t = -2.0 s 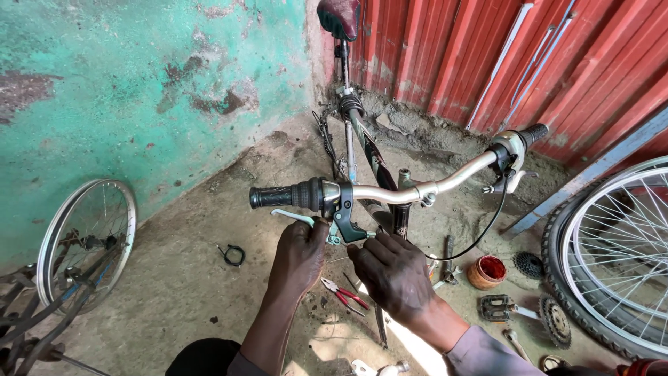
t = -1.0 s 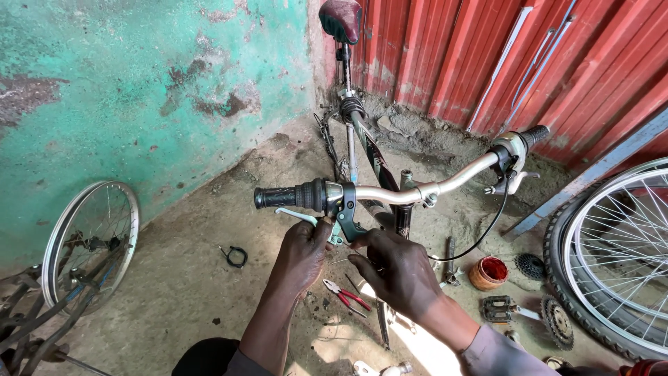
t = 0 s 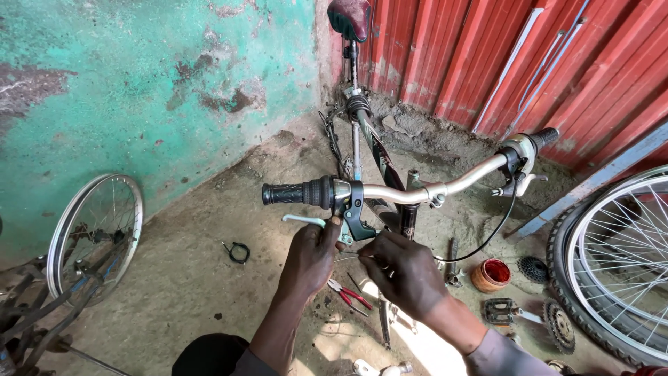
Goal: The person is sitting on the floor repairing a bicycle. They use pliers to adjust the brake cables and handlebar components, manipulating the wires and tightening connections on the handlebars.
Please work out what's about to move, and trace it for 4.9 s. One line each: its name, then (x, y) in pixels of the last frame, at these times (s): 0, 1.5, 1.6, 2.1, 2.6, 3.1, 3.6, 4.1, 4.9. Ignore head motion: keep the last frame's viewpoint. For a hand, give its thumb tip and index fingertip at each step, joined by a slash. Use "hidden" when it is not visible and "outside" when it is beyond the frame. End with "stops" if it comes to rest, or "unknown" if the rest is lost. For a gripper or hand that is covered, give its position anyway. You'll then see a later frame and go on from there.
black brake cable: hidden (500, 263) (514, 261) (482, 261) (472, 260) (485, 251) hidden hidden hidden
silver brake lever: (311, 220) (331, 240) stops
left hand: (338, 220)/(339, 250) (473, 213)/(469, 205) (477, 214)/(476, 206) (472, 213)/(474, 211) (485, 197)/(487, 214) (485, 199)/(486, 204) (482, 193)/(484, 207) (484, 197)/(484, 210) (486, 188)/(483, 220)
right hand: (361, 259)/(367, 261) (562, 202)/(556, 199) (604, 192)/(596, 193) (525, 204)/(512, 205) (509, 210)/(500, 209) (503, 196)/(497, 197) (507, 191)/(498, 195) (515, 188)/(497, 195) (513, 191)/(499, 198)

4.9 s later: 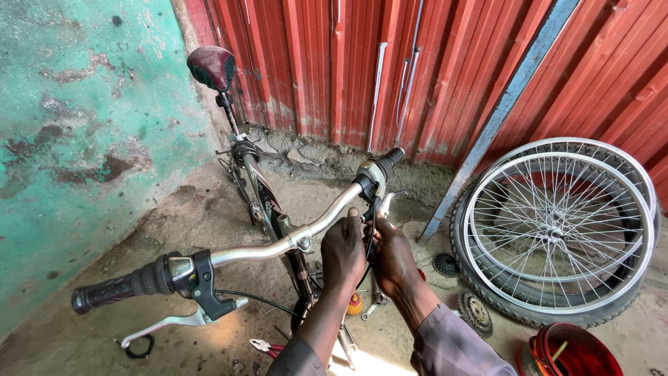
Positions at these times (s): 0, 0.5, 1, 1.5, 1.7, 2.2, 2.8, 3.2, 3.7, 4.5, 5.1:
black brake cable: hidden hidden hidden (364, 294) (366, 300) (354, 305) stops
small metal barrel adjuster: hidden hidden hidden (358, 228) (353, 237) (347, 255) stops
left hand: (352, 215)/(360, 244) (351, 215)/(356, 239) (344, 221)/(354, 245) (346, 228)/(354, 247) (344, 235)/(348, 251) (340, 251)/(342, 264) stops
right hand: (375, 213)/(364, 222) (376, 213)/(364, 222) (375, 213)/(365, 222) (385, 222)/(369, 232) (383, 240)/(378, 235) (353, 262)/(347, 250) (353, 257)/(349, 255) (352, 265)/(351, 245) (350, 266)/(349, 245) (352, 265)/(352, 258) (351, 267)/(350, 250)

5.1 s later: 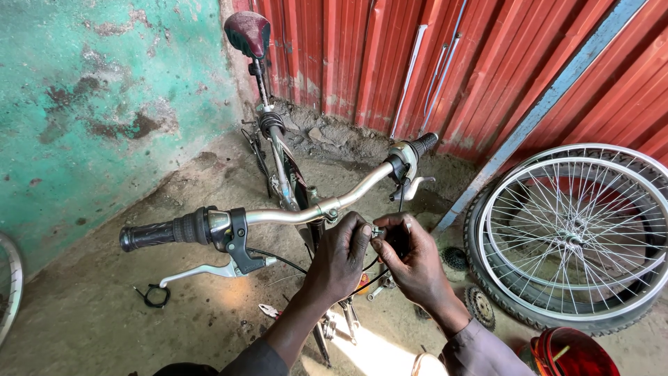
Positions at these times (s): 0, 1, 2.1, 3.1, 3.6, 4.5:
black brake cable: (374, 280) (375, 278) (382, 271) (411, 235) (391, 211) (387, 212)
small metal barrel adjuster: (376, 231) (373, 227) (335, 220) hidden hidden hidden
left hand: (368, 226)/(363, 240) (356, 219)/(361, 237) (320, 203)/(345, 217) (393, 252)/(392, 251) (372, 231)/(363, 232) (376, 222)/(376, 217)
right hand: (374, 243)/(375, 227) (386, 235)/(390, 213) (428, 211)/(426, 202) (512, 169)/(512, 159) (475, 167)/(469, 167) (396, 211)/(388, 202)

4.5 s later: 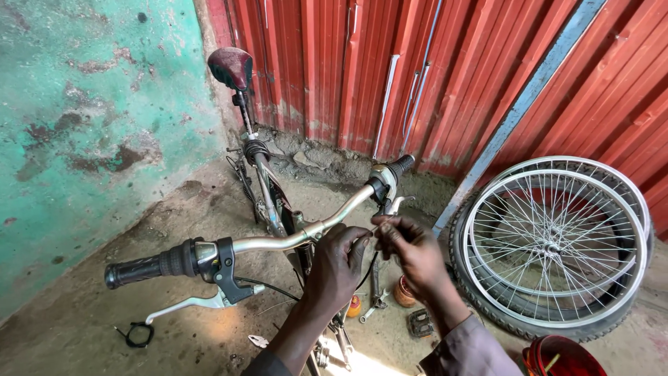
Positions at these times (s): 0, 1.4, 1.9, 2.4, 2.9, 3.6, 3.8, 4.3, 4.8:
black brake cable: (374, 232) (399, 215) (398, 215) (397, 213) (398, 214) (395, 218) (389, 221) stops
left hand: (364, 243)/(364, 237) (361, 245)/(364, 249) (360, 245)/(363, 250) (359, 247)/(361, 252) (355, 248)/(359, 251) (356, 245)/(359, 237) (354, 245)/(351, 236) (361, 239)/(368, 241) (360, 242)/(366, 243)
right hand: (382, 231)/(374, 222) (403, 196)/(396, 186) (398, 208)/(398, 188) (398, 208)/(395, 187) (398, 204)/(397, 188) (397, 205)/(398, 190) (395, 213)/(395, 187) (392, 215)/(392, 191) (389, 212)/(386, 193)

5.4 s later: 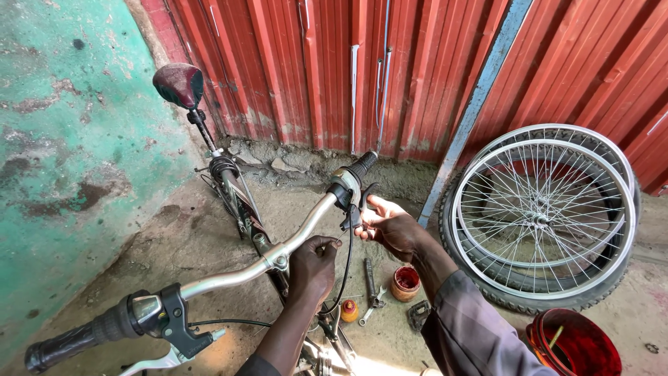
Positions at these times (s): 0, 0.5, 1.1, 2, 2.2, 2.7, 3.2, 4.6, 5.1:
left hand: (334, 250)/(342, 249) (328, 260)/(332, 256) (329, 260)/(335, 261) (329, 244)/(331, 237) (331, 244)/(335, 235) (329, 251)/(332, 244) (330, 243)/(335, 236) (336, 239)/(337, 227) (339, 236)/(338, 227)
right hand: (366, 217)/(362, 198) (366, 219)/(364, 206) (366, 215)/(365, 207) (367, 209)/(359, 202) (366, 211)/(358, 201) (369, 210)/(366, 197) (365, 200)/(366, 180) (365, 203)/(365, 183) (364, 206)/(363, 185)

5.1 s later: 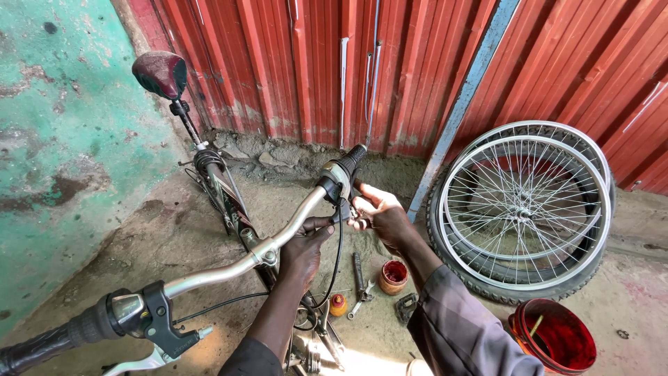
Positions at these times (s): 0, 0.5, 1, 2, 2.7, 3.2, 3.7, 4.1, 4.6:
black brake cable: (357, 218) (360, 217) (358, 220) (358, 219) (356, 219) (355, 225) (357, 225) (352, 230) (348, 231)
left hand: (330, 231)/(329, 221) (331, 232)/(331, 222) (330, 232)/(330, 221) (332, 235)/(332, 224) (339, 223)/(326, 227) (342, 184)/(329, 181) (340, 174)/(330, 170) stops
right hand: (355, 201)/(354, 179) (357, 207)/(356, 182) (356, 206)/(354, 180) (352, 209)/(350, 207) (355, 214)/(350, 206) (358, 219)/(350, 209) (365, 218)/(362, 217) (358, 228)/(354, 225) (354, 226)/(352, 222)

